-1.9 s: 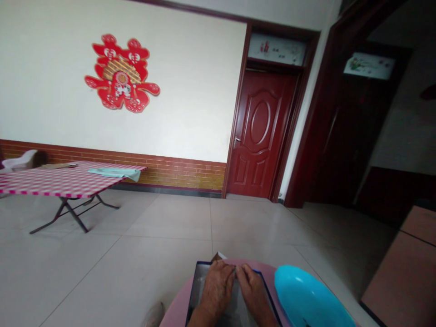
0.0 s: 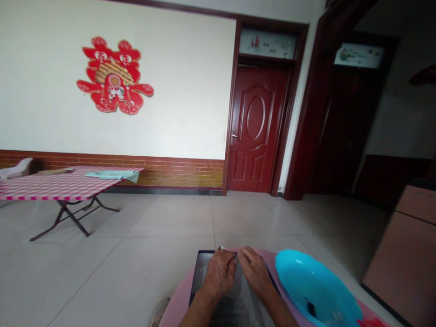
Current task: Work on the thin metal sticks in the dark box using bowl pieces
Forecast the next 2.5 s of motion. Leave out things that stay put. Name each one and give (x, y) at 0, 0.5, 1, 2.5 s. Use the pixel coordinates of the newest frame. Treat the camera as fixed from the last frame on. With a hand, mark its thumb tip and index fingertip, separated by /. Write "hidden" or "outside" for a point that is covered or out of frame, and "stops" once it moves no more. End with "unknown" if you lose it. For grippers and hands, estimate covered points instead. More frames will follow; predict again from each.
left hand: (234, 258)/(238, 260) (233, 259)/(237, 260) (234, 260)/(238, 262) (229, 252)/(225, 250)
right hand: (240, 252)/(239, 262) (240, 252)/(239, 261) (240, 254)/(235, 261) (251, 246)/(246, 254)

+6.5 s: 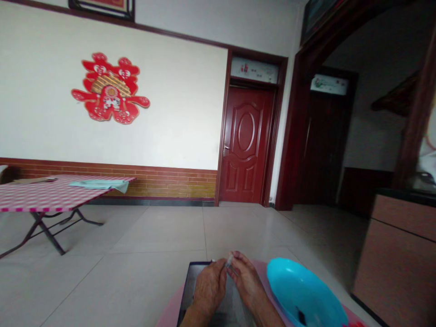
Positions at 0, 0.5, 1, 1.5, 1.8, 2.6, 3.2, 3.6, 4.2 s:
thin pen-like stick: (228, 264) (228, 263) (229, 265) (225, 266) (224, 265) (222, 267) (220, 290) hidden hidden
left hand: (223, 270)/(228, 262) (225, 266)/(229, 278) (231, 269)/(234, 276) (227, 265)/(226, 280) (227, 266)/(224, 281) (221, 267)/(226, 278) (219, 294)/(223, 298) (216, 315)/(218, 314) (210, 283)/(213, 287)
right hand: (233, 259)/(234, 255) (234, 257)/(231, 251) (234, 255)/(229, 252) (231, 256)/(227, 253) (229, 256)/(227, 253) (227, 257)/(226, 255) (243, 248)/(238, 248) (245, 252)/(241, 250) (237, 265)/(229, 263)

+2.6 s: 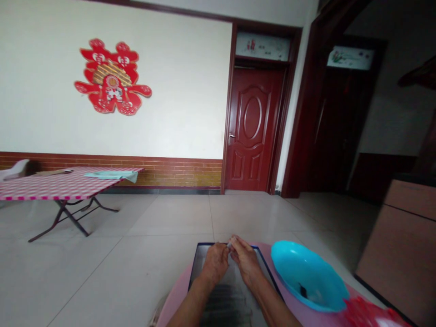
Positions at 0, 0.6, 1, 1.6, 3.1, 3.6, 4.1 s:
thin pen-like stick: (228, 247) (226, 267) hidden hidden hidden hidden hidden
left hand: (227, 248)/(232, 257) (225, 270)/(229, 274) (223, 287)/(225, 286) (217, 261)/(220, 264) stops
right hand: (232, 238)/(231, 237) (248, 231)/(243, 231) (250, 234)/(246, 233) (242, 246)/(235, 244) (249, 252)/(244, 243) (314, 290)/(300, 286) (314, 292)/(301, 287)

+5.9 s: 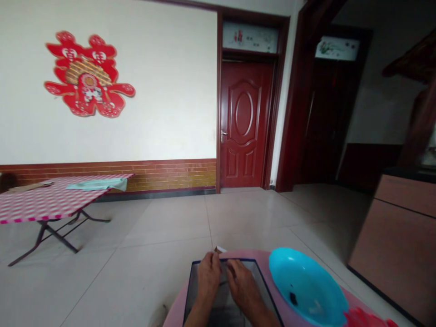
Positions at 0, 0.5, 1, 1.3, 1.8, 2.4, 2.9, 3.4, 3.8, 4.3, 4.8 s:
thin dark metal stick: (223, 282) (213, 293) (221, 273) (225, 260) (244, 251) (242, 254) (239, 259) (236, 260) (234, 258) (229, 258) (224, 257)
left hand: (215, 253)/(220, 261) (202, 249)/(205, 245) (211, 253)/(210, 245) (214, 253)/(212, 242) (226, 260)/(230, 256) (231, 265)/(237, 256) (229, 264)/(236, 265) (230, 266)/(232, 251) (228, 264)/(234, 251) (225, 262)/(229, 254) (226, 263)/(228, 256)
right hand: (231, 270)/(223, 268) (223, 287)/(218, 290) (230, 277)/(223, 277) (235, 270)/(225, 259) (241, 253)/(240, 253) (237, 253)/(235, 255) (257, 249)/(255, 243) (249, 250)/(242, 249) (241, 254)/(235, 259) (242, 255)/(233, 260) (258, 251)/(252, 255)

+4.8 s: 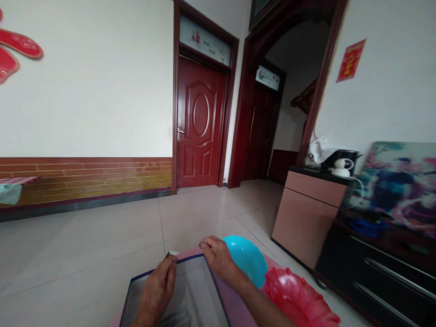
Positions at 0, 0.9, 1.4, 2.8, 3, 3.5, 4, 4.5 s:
right hand: (205, 244)/(200, 249) (239, 278)/(231, 277) (232, 272)/(228, 274) (177, 257)/(174, 254) (175, 259)/(172, 255) (177, 257)/(173, 255) (180, 255)/(183, 263) (182, 253)/(181, 259)

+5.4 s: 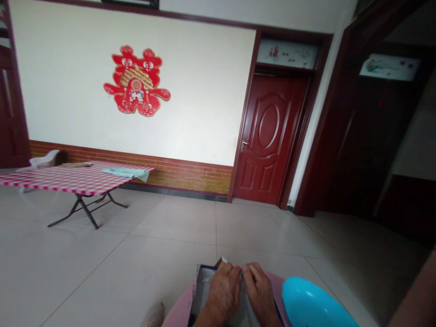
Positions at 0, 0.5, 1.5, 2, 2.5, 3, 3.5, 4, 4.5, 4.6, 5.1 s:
thin dark metal stick: (240, 272) (241, 271) (240, 271) (240, 271) (240, 273) (242, 274) (241, 273) (240, 272) (231, 259) (230, 258) (225, 258)
left hand: (238, 276)/(243, 270) (236, 275)/(243, 270) (236, 277)/(243, 271) (236, 277)/(242, 270) (238, 276)/(243, 273) (239, 277)/(244, 273) (239, 276)/(245, 277) (238, 274)/(242, 268) (233, 265)/(233, 267) (233, 260)/(232, 270) (232, 258)/(232, 269)
right hand: (245, 267)/(243, 277) (244, 267)/(242, 277) (244, 268)/(241, 276) (244, 268)/(242, 276) (244, 267)/(246, 280) (247, 266)/(245, 281) (245, 268)/(244, 283) (254, 263)/(248, 278) (253, 263)/(247, 277) (250, 264)/(244, 277) (243, 265)/(237, 280)

